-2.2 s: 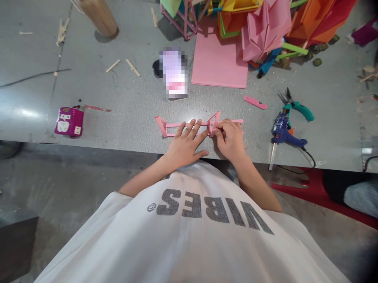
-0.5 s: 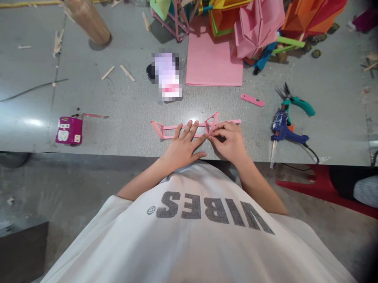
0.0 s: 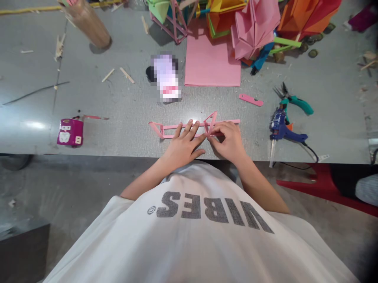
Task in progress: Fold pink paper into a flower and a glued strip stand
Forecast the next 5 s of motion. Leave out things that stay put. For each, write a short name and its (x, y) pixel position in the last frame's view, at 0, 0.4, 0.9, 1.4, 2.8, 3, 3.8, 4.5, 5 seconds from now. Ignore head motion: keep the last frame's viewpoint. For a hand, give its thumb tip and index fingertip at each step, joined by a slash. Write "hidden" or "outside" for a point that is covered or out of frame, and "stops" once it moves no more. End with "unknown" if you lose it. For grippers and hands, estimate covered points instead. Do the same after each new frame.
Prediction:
left hand: (204, 151)/(206, 135) (204, 152)/(206, 136) (204, 151)/(206, 136) (204, 147)/(205, 139) stops
right hand: (208, 136)/(210, 137) (208, 136)/(209, 139) (207, 119)/(204, 120) (210, 119)/(209, 126) (208, 126)/(207, 125) (208, 125)/(208, 124) (214, 123)/(211, 122) (290, 137)/(299, 123) (280, 136)/(283, 127)

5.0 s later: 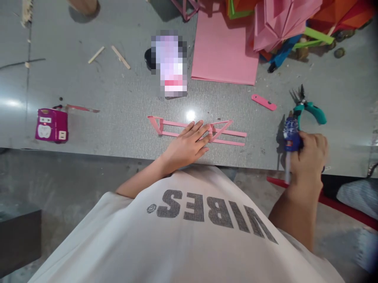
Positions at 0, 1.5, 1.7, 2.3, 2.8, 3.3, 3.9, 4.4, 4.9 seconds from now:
blue hot glue gun: (292, 135) (238, 135) (238, 135) (237, 136) (274, 131) (306, 125) (287, 132) (291, 135) (291, 135)
right hand: (285, 143)/(289, 133) (233, 147)/(238, 141) (232, 147)/(238, 141) (229, 145)/(239, 141) (262, 140)/(266, 129) (298, 136)/(311, 123) (277, 136)/(282, 121) (222, 128)/(220, 128) (223, 128)/(220, 127)

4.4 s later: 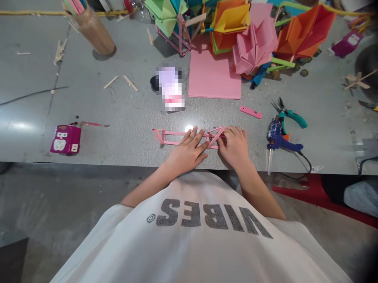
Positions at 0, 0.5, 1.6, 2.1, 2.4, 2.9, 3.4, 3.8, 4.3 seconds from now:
left hand: (206, 154)/(209, 143) (206, 155)/(209, 143) (205, 154)/(208, 144) (203, 152)/(205, 150) (228, 195)/(236, 176) (234, 230)/(253, 212) (230, 171)/(224, 168) (214, 164)/(211, 169) (237, 175)/(240, 177)
right hand: (217, 135)/(216, 136) (219, 135)/(216, 135) (220, 137)/(221, 139) (253, 163)/(244, 169) (232, 188)/(224, 191) (226, 206)/(213, 203) (220, 169)/(222, 163) (214, 163)/(213, 154) (219, 130)/(224, 122)

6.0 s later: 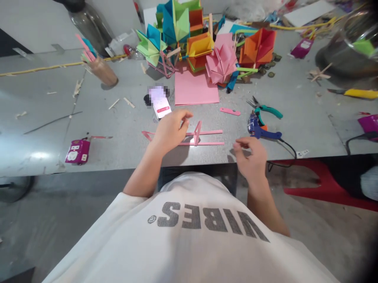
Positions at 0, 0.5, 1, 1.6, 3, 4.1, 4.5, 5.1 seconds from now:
pink paper strip stand: (185, 138) (187, 138) (176, 105) (178, 97) (161, 96) (168, 92) stops
left hand: (186, 121)/(193, 116) (188, 131)/(189, 133) (189, 101)/(184, 101) (192, 105)/(191, 104) (184, 105)/(181, 106) (186, 103)/(184, 108) (184, 102)/(183, 107) (188, 109)/(189, 111)
right hand: (235, 143)/(235, 143) (206, 133)/(204, 130) (203, 105)/(198, 106) (199, 98)/(196, 100) (211, 124)/(215, 118) (195, 105)/(192, 107) (193, 106)/(192, 104) (193, 109)/(190, 110)

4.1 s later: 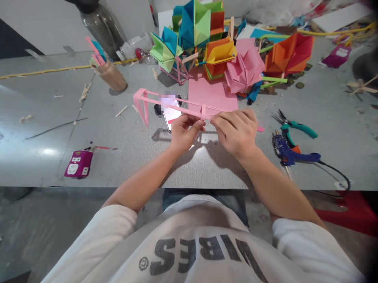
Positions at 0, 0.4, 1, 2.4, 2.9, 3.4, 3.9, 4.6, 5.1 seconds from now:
pink paper strip stand: (186, 108) (185, 107) (183, 108) (174, 129) (171, 127) (175, 108) (171, 117) (167, 114) (168, 113)
left hand: (206, 120)/(201, 123) (205, 119)/(200, 122) (208, 127)/(208, 127) (205, 132)/(211, 128) (206, 131)/(210, 131) (204, 131)/(210, 133) (213, 136)/(211, 131) (204, 130)/(208, 132) (204, 132)/(208, 133)
right hand: (215, 121)/(210, 123) (213, 123)/(212, 120) (213, 126)/(208, 126) (211, 130)/(206, 128) (215, 128)/(214, 128) (212, 128)/(210, 131) (207, 128)/(209, 131) (210, 130)/(209, 128) (210, 133)/(209, 132)

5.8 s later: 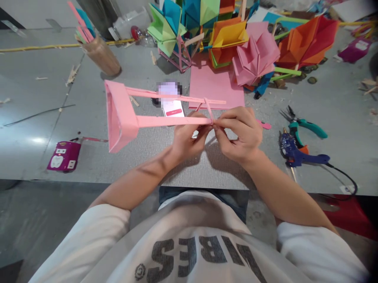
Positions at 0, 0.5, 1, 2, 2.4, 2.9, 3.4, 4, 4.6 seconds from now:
pink paper strip stand: (165, 110) (178, 142) (174, 143) (168, 124) (163, 124) (166, 107) (170, 103) (168, 100) (168, 96)
left hand: (211, 125)/(211, 125) (210, 127)/(214, 125) (213, 127)/(214, 123) (211, 124)/(213, 124) (211, 130)/(212, 127) (215, 132)/(213, 128) (212, 129)/(210, 125) (213, 130)/(214, 126) (214, 131)/(215, 127)
right hand: (215, 126)/(210, 126) (212, 124)/(208, 118) (221, 121)/(218, 120) (214, 124)/(212, 119) (216, 127)/(213, 124) (217, 136)/(214, 129) (215, 127)/(214, 121) (215, 129)/(215, 126) (220, 129)/(220, 129)

